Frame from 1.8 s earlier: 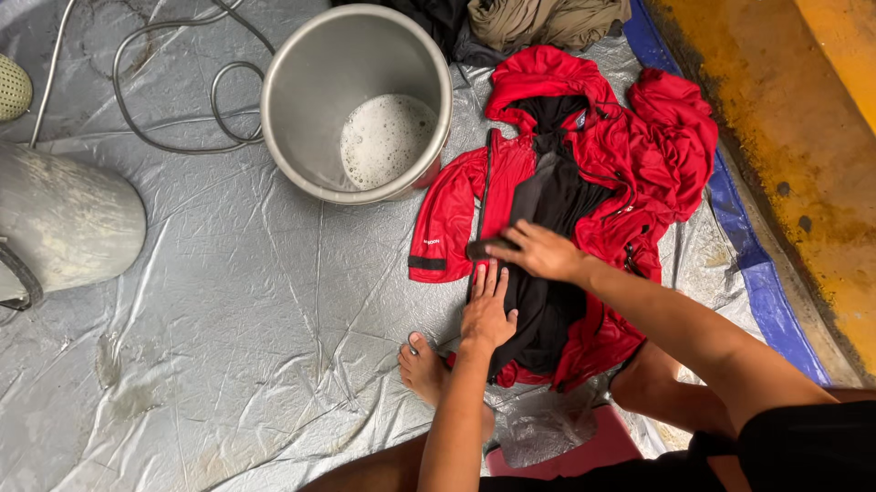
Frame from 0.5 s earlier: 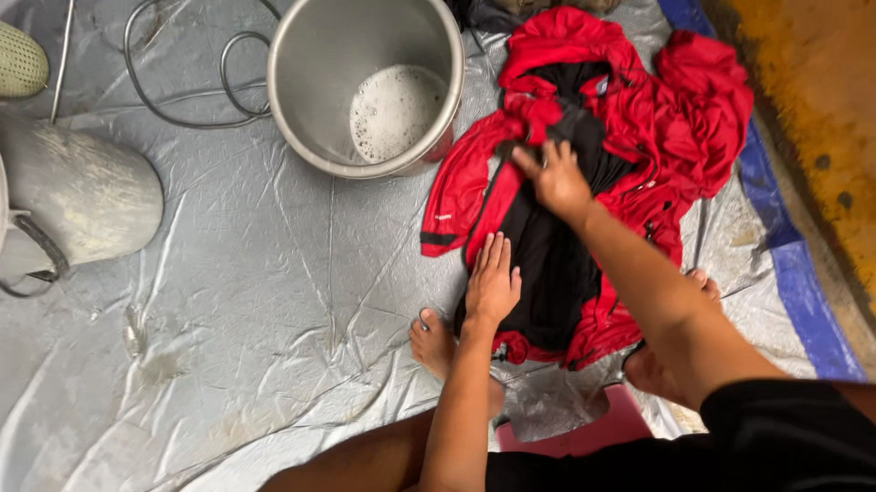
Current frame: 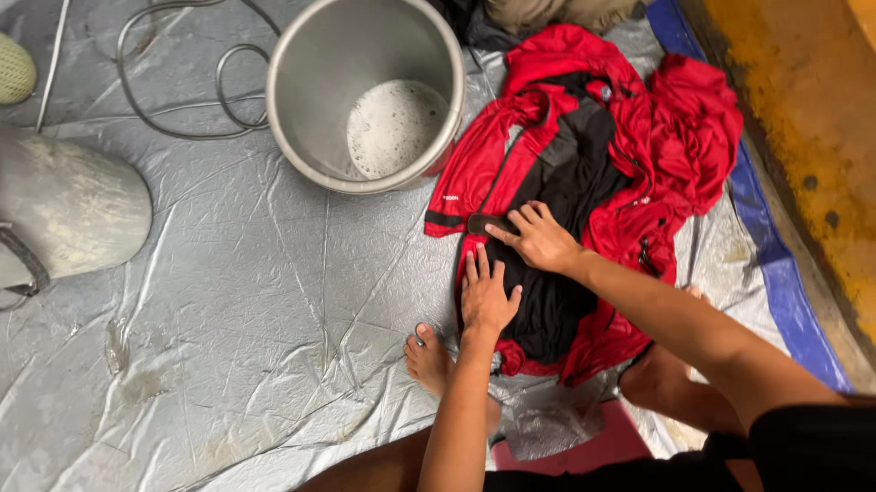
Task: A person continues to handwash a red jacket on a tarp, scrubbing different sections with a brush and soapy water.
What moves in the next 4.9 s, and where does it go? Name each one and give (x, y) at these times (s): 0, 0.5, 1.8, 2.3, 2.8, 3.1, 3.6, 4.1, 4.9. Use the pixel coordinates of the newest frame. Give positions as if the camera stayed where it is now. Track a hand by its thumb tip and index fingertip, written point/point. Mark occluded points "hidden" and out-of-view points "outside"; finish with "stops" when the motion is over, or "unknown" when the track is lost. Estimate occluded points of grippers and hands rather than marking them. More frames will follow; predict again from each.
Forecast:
red jacket with black lining: (589, 205) (588, 202) (589, 188) (596, 195) (597, 200) (596, 189) (597, 192) (604, 193) (597, 191)
dark scrub brush: (495, 227) (497, 233) (569, 121) (521, 153) (501, 205) (471, 308) (473, 330) (492, 283) (488, 321)
left hand: (522, 296)/(500, 269) (521, 295)/(502, 266) (502, 303)/(487, 261) (496, 305)/(480, 279) (472, 280)/(467, 270) (508, 234)/(489, 233) (509, 243)/(488, 242) (515, 248)/(495, 244) (516, 255)/(497, 244)
right hand: (500, 247)/(483, 233) (512, 250)/(479, 238) (559, 153)/(552, 126) (517, 180)/(506, 151) (507, 233)/(497, 198) (466, 321)/(450, 302) (466, 352)/(455, 339) (480, 299)/(474, 276) (491, 339)/(476, 314)

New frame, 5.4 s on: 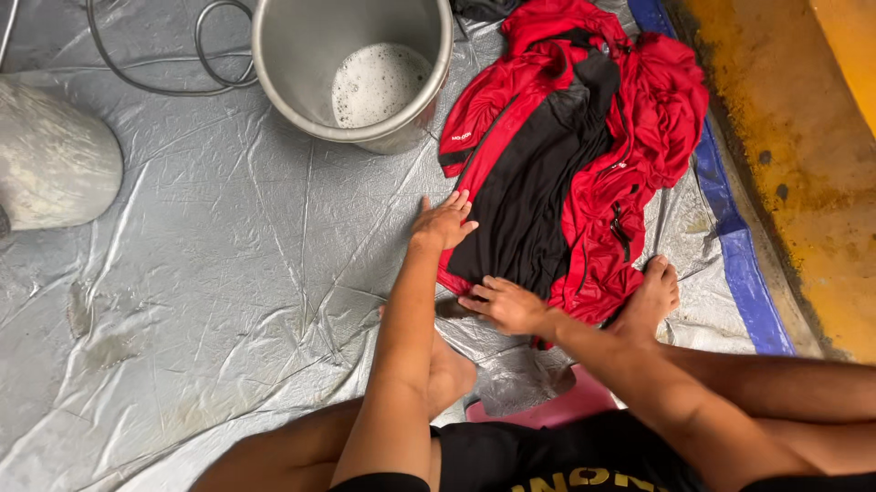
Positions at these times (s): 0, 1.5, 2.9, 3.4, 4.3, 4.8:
red jacket with black lining: (564, 164) (551, 172) (519, 201) (532, 197) (520, 190) (499, 214)
dark scrub brush: (463, 309) (550, 186) (597, 135) (585, 157) (645, 186) (535, 238)
left hand: (483, 227)/(476, 207) (379, 293)/(368, 271) (468, 193)/(471, 169) (565, 180)/(567, 139) (572, 182)/(584, 161) (459, 224)/(451, 222)
right hand: (471, 326)/(455, 307) (550, 207)/(561, 178) (588, 158)/(615, 130) (582, 178)/(604, 155) (636, 204)/(662, 187) (532, 262)/(550, 248)

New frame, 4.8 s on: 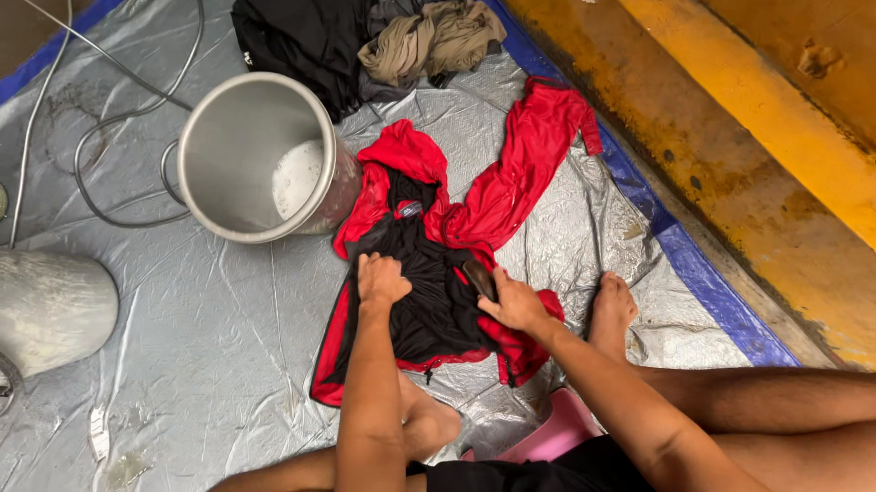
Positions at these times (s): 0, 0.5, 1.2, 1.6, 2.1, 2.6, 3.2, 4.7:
red jacket with black lining: (438, 267) (417, 267) (421, 249) (426, 256) (420, 257) (438, 263) (428, 252) (445, 259)
dark scrub brush: (480, 280) (501, 238) (507, 253) (507, 253) (507, 253) (509, 250) (511, 246) (357, 214)
grey bucket of soapy water: (261, 159) (261, 159) (261, 159) (261, 159) (261, 159) (261, 159) (261, 159) (328, 192)
left hand: (405, 284)/(400, 282) (468, 270)/(449, 239) (465, 269)/(439, 228) (452, 269)/(442, 231) (471, 245)/(469, 224) (446, 252)/(421, 198) (452, 262)/(444, 232) (387, 271)/(361, 264)
right hand: (474, 306)/(493, 287) (481, 243)/(504, 225) (433, 134)/(446, 93) (468, 331)/(458, 292) (475, 314)/(475, 297) (498, 304)/(460, 242) (495, 267)/(517, 222) (355, 238)/(363, 205)

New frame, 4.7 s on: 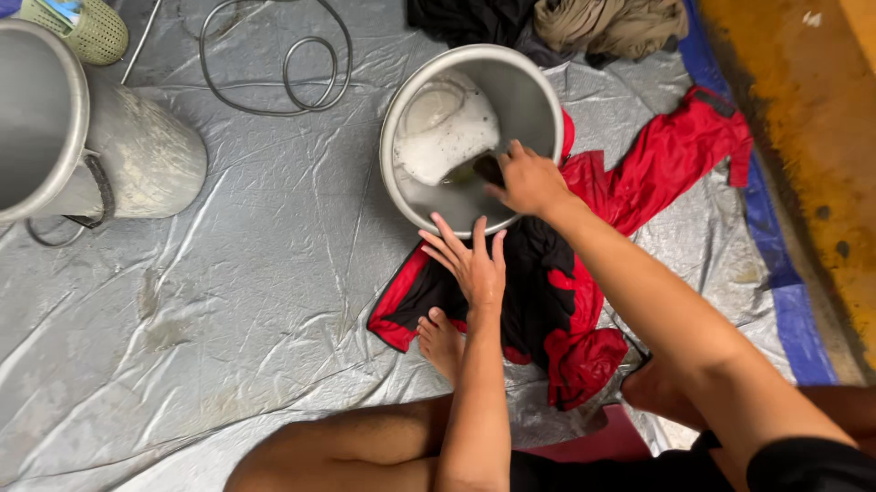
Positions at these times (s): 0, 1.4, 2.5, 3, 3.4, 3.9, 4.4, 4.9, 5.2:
red jacket with black lining: (537, 253) (537, 253) (519, 241) (517, 238) (533, 243) (536, 245) stops
dark scrub brush: (490, 172) (604, 175) (579, 189) (579, 174) (611, 153) (577, 183) (572, 196) (623, 157) (629, 148)
grey bucket of soapy water: (471, 141) (431, 89) (392, 88) stops
left hand: (506, 238)/(484, 222) (519, 192)/(483, 165) (575, 284)/(567, 237) (579, 223)/(573, 218) (568, 217)/(554, 170) stops
right hand: (483, 195)/(500, 165) (600, 198)/(610, 170) (593, 215)/(571, 187) (580, 196)/(576, 166) (602, 177)/(606, 150) (576, 205)/(567, 183) (576, 219)/(563, 203) (616, 179)/(610, 159) (621, 169)/(621, 135)

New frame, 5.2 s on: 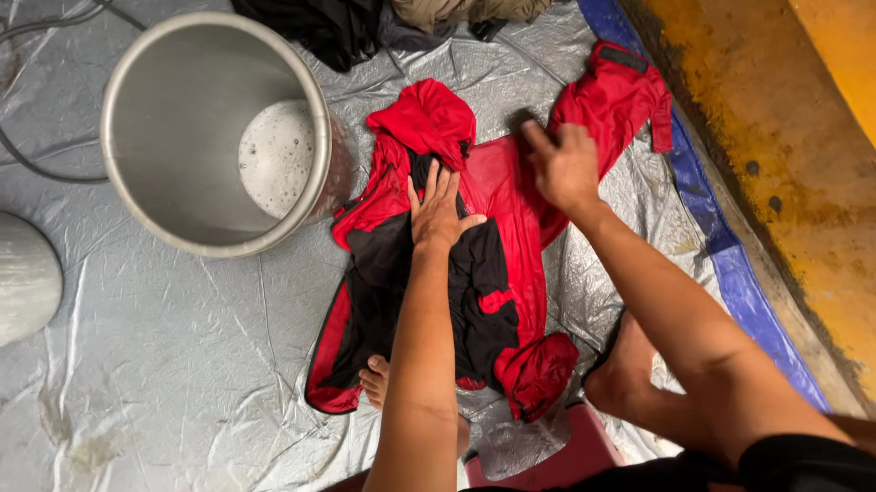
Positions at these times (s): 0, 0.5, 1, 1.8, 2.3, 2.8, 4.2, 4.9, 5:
red jacket with black lining: (468, 246) (471, 249) (452, 254) (450, 252) (451, 253) (446, 255) (440, 255) (457, 254) (457, 254)
dark scrub brush: (531, 134) (532, 128) (515, 165) (531, 112) (533, 110) (522, 121) (499, 207) (516, 158) (515, 141)
left hand: (489, 222)/(458, 173) (487, 220)/(461, 174) (523, 290)/(522, 244) (525, 298)/(526, 243) (527, 298)/(527, 242) (516, 266)/(509, 224) (513, 269)/(492, 224) (504, 249)/(490, 191) (498, 234)/(485, 177)
right hand: (528, 160)/(518, 124) (518, 150)/(525, 109) (512, 193)/(502, 165) (517, 137)/(515, 104) (518, 138)/(514, 108) (528, 150)/(523, 106) (518, 205)/(495, 180) (522, 190)/(509, 163) (523, 174)/(509, 146)

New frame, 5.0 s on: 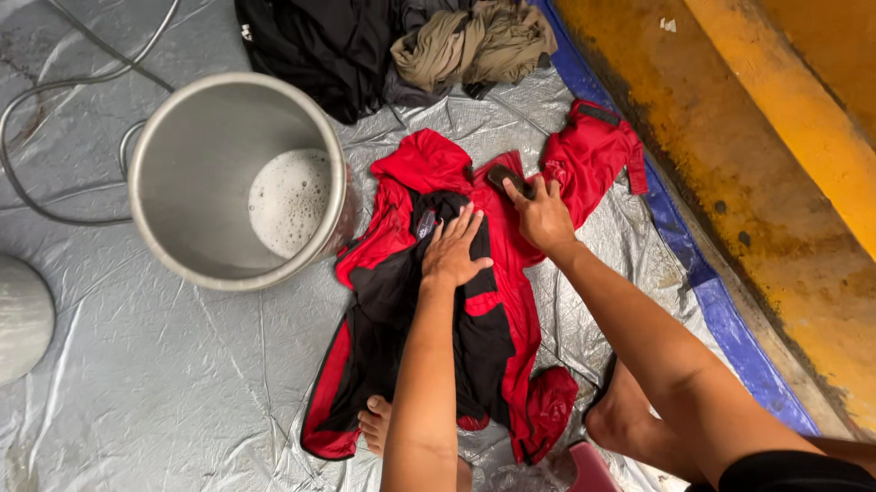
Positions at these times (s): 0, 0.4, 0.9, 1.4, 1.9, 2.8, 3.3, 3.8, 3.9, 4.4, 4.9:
red jacket with black lining: (458, 287) (460, 255) (450, 255) (449, 254) (439, 248) (441, 266) (442, 268) (450, 280) (451, 284) (444, 272) (445, 275)
dark scrub brush: (509, 183) (500, 125) (506, 260) (512, 246) (506, 265) (520, 200) stops
left hand: (496, 269)/(482, 216) (493, 216)/(477, 166) (520, 328)/(485, 274) (511, 339)/(480, 270) (486, 309)/(462, 233) (496, 328)/(470, 330) (510, 341)/(486, 321) (522, 334)/(503, 328) (522, 341)/(508, 332) (505, 343)/(478, 333) (521, 378)/(475, 336)
right hand: (517, 212)/(504, 188) (507, 144)/(488, 124) (527, 279)/(495, 261) (526, 243)/(502, 220) (524, 291)/(495, 269) (513, 315)/(511, 302) (512, 326)/(513, 323) (524, 331)/(519, 324) (523, 328)/(517, 322) (539, 349)/(542, 326) (537, 337)/(530, 332)

